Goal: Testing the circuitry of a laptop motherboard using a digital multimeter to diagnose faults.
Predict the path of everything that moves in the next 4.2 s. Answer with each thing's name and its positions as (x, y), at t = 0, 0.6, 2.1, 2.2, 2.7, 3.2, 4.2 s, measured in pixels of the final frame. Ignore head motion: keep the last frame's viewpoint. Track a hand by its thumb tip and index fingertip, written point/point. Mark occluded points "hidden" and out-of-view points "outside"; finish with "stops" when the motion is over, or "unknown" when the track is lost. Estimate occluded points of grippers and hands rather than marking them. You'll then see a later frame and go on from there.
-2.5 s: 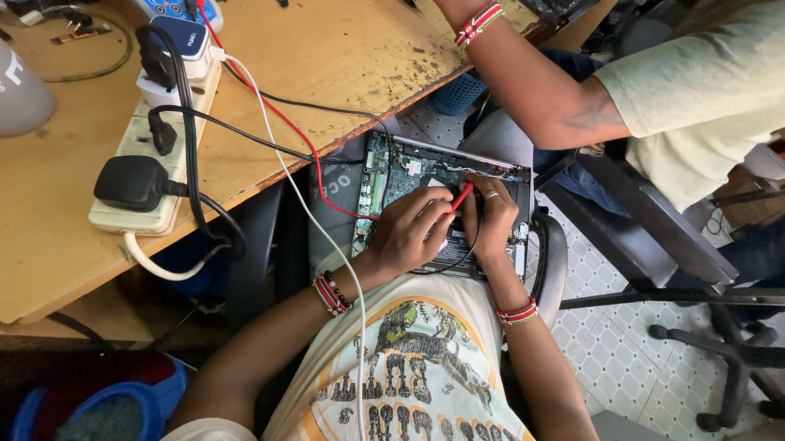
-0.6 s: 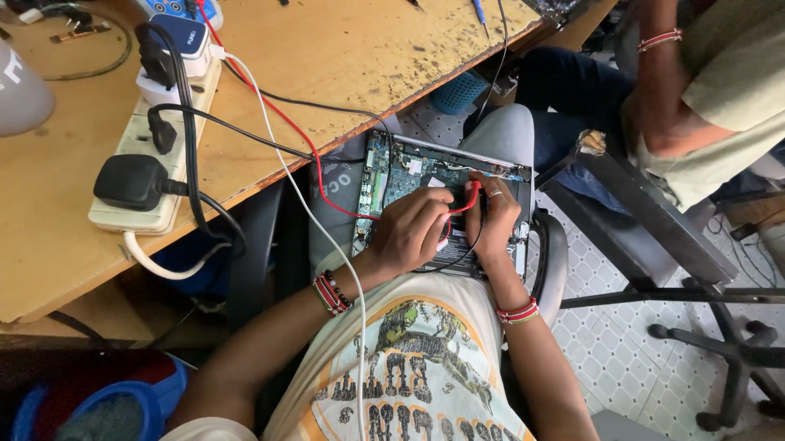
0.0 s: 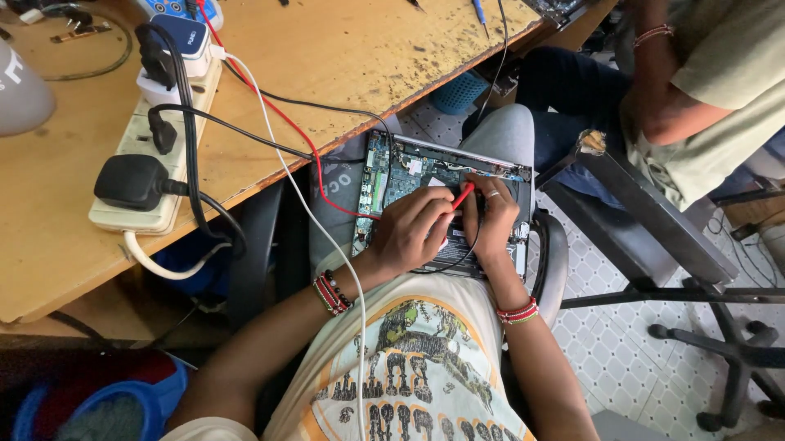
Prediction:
red multimeter probe: (464, 196) (473, 196) (467, 196) (465, 197) (462, 197) (464, 196) (482, 198)
left hand: (450, 213)/(452, 213) (448, 214)/(448, 214) (445, 216)/(445, 218) (449, 219)/(446, 217) (451, 213)/(447, 216) (452, 213)/(439, 222) (450, 214)/(438, 223)

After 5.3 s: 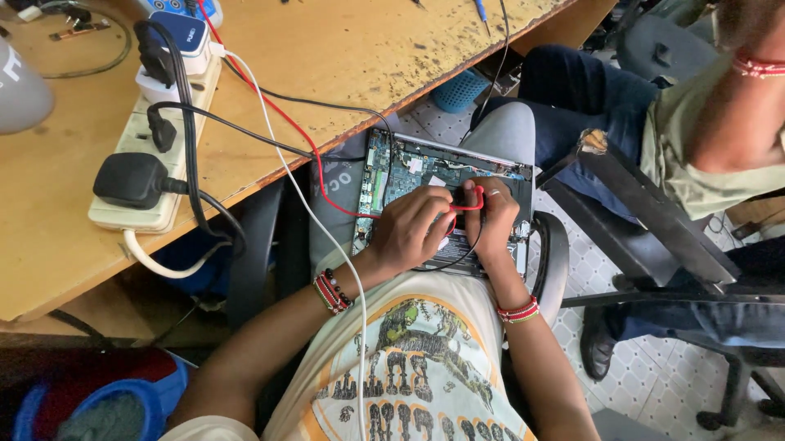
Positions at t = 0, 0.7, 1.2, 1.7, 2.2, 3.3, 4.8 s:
left hand: (453, 213)/(448, 214) (452, 213)/(451, 208) (448, 214)/(453, 207) (447, 218)/(450, 217) (450, 218)/(447, 220) (455, 221)/(447, 232) (447, 218)/(472, 207)

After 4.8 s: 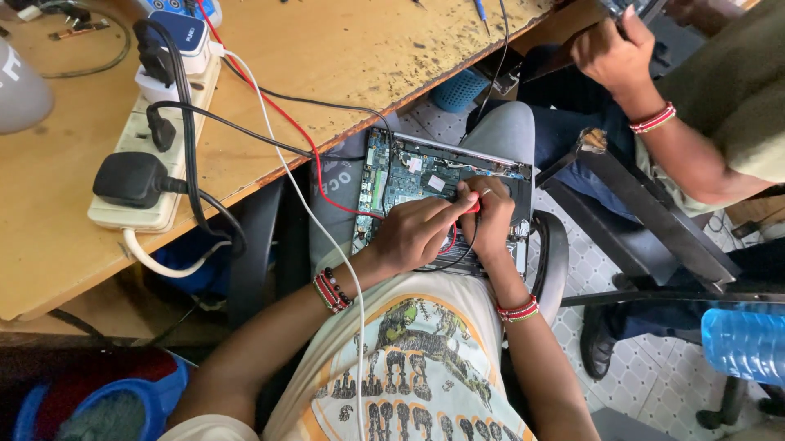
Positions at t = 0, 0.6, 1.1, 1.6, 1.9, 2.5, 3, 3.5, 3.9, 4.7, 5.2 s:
black multimeter probe: hidden (481, 199) (480, 206) (477, 206) (478, 202) (471, 188) (462, 188) (459, 191) (452, 192) (458, 185) (475, 198)
left hand: (447, 216)/(472, 205) (464, 234)/(479, 226) (465, 246)/(479, 235) (467, 235)/(469, 233) (458, 222)/(470, 221) (452, 215)/(464, 208) (447, 210)/(468, 198) (446, 209)/(465, 203) (448, 207)/(464, 201) (446, 208)/(467, 202) (460, 233)/(478, 220)
right hand: (460, 185)/(461, 195) (464, 180)/(466, 191) (457, 181)/(461, 193) (457, 183)/(459, 191) (470, 184)/(462, 176) (481, 181)/(468, 169) (475, 183)/(461, 170) (474, 186)/(462, 168) (463, 183)/(463, 166) (464, 192)/(476, 155) (473, 186)/(466, 179)

